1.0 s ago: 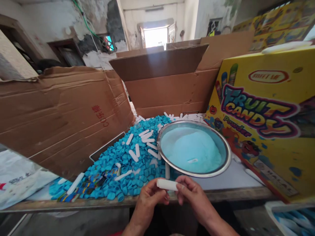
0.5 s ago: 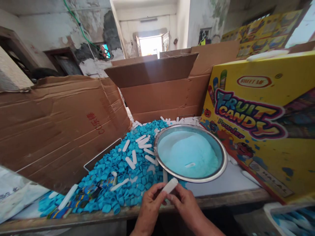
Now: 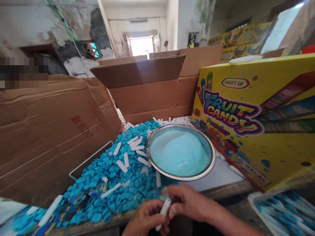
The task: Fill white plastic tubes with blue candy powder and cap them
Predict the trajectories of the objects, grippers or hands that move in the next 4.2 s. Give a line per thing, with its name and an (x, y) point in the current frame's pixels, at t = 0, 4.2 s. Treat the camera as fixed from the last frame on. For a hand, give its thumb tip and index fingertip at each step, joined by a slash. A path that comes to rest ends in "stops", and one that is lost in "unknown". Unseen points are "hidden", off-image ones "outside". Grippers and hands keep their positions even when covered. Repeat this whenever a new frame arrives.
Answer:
white plastic tube: (163, 213) (159, 176)
small white scoop: (182, 164) (182, 157)
left hand: (165, 217)/(169, 217) (163, 175)/(161, 168)
right hand: (166, 208)/(163, 206) (190, 159)/(183, 158)

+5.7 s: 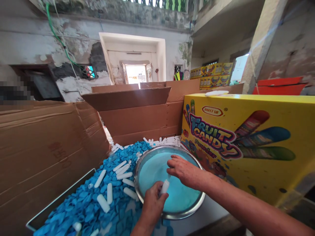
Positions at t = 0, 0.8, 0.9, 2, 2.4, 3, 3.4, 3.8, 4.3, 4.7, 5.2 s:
white plastic tube: (164, 189) (163, 190) (164, 190) outside outside outside outside outside outside outside outside
small white scoop: (169, 177) (168, 179) (168, 178) (176, 195) stops
blue plastic cap: hidden hidden hidden hidden (132, 225) outside (137, 235) outside outside outside outside
left hand: (166, 195)/(168, 190) (165, 198)/(166, 193) (164, 198)/(165, 193) outside/(97, 230) outside outside outside outside outside outside outside
right hand: (174, 173)/(172, 178) (171, 174)/(170, 178) (170, 174)/(169, 178) (135, 225)/(130, 227) (132, 229)/(130, 226) outside outside/(141, 235) outside outside outside outside

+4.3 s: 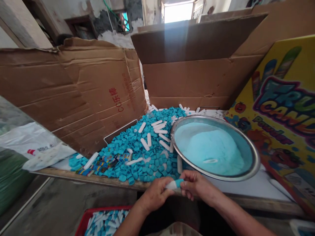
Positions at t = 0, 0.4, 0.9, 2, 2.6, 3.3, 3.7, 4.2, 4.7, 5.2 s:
white plastic tube: (171, 186) (177, 190) (177, 196) (177, 185) (176, 187) (165, 182) (179, 184) (177, 188) (177, 193) (179, 195)
blue plastic cap: (179, 183) (183, 189) (182, 195) (180, 179) (180, 181) (168, 176) (182, 177) (180, 182) (184, 192) (186, 195)
blue plastic cap: hidden hidden (202, 176) (202, 176) (202, 176) hidden hidden (191, 190) (200, 194) (198, 197)
left hand: (172, 192)/(175, 192) (175, 193)/(175, 190) (173, 198)/(176, 195) (187, 191)/(186, 190) (189, 192)/(187, 191) (173, 185)/(173, 183) (189, 189)/(186, 188) (187, 194)/(186, 189) (175, 194)/(179, 190) (174, 194)/(178, 193)
right hand: (178, 185)/(181, 185) (182, 191)/(182, 193) (186, 200)/(186, 203) (191, 193)/(187, 183) (189, 190)/(184, 188) unknown

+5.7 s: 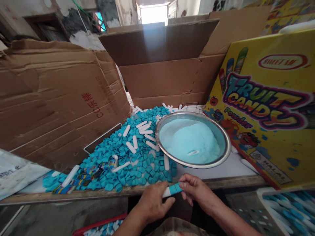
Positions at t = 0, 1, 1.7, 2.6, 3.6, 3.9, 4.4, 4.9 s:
white plastic tube: (167, 192) (146, 183) (141, 182) (154, 182) (166, 194) (136, 219) hidden hidden
white plastic tube: (122, 167) (122, 167) (122, 167) (122, 167) (122, 167) (122, 167) (122, 167) (127, 162)
blue plastic cap: (173, 189) (150, 176) (143, 169) (158, 175) (171, 191) (143, 212) hidden hidden
blue plastic cap: hidden hidden (157, 167) (163, 178) hidden hidden hidden hidden
left hand: (169, 196)/(169, 194) (151, 179)/(152, 176) (146, 174)/(149, 173) (161, 181)/(161, 181) (169, 199)/(169, 197) (139, 225)/(141, 218) (113, 188)/(118, 182) (127, 167)/(131, 166)
right hand: (178, 183)/(181, 187) (169, 175)/(165, 174) (156, 171)/(155, 165) (162, 181)/(162, 180) (170, 194)/(173, 197) (163, 206)/(160, 200) (186, 185)/(185, 186) (176, 184)/(174, 185)

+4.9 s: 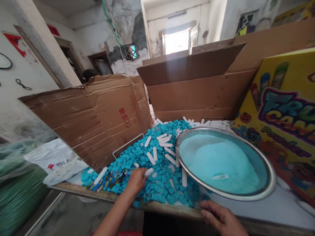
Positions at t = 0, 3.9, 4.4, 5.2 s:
white plastic tube: (147, 172) (138, 192) (160, 184) (198, 169)
small white scoop: (220, 176) (212, 170) (214, 168) (215, 165)
left hand: (146, 178)/(150, 177) (142, 198)/(142, 190) unknown
right hand: (199, 211)/(197, 211) (219, 173)/(214, 173) (220, 175)/(216, 177) (227, 169)/(219, 166)

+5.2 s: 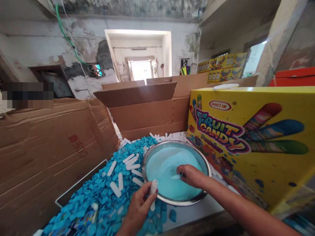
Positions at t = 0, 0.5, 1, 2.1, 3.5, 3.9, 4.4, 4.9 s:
white plastic tube: (154, 189) (157, 184) (166, 183) (169, 179) (149, 191) (132, 207) (145, 232) outside
small white scoop: (176, 176) (178, 174) (175, 173) (172, 169) (177, 186) stops
left hand: (157, 193)/(159, 186) (159, 189)/(162, 182) (167, 188)/(171, 183) (168, 183)/(170, 178) (152, 194)/(153, 187) (136, 210)/(136, 203) outside/(152, 229) outside
right hand: (184, 177)/(178, 176) (185, 175)/(180, 174) (182, 170)/(176, 171) (175, 165)/(174, 170) (178, 224)/(175, 229) (161, 232)/(159, 225) (161, 235)/(152, 227) (161, 223)/(163, 232)

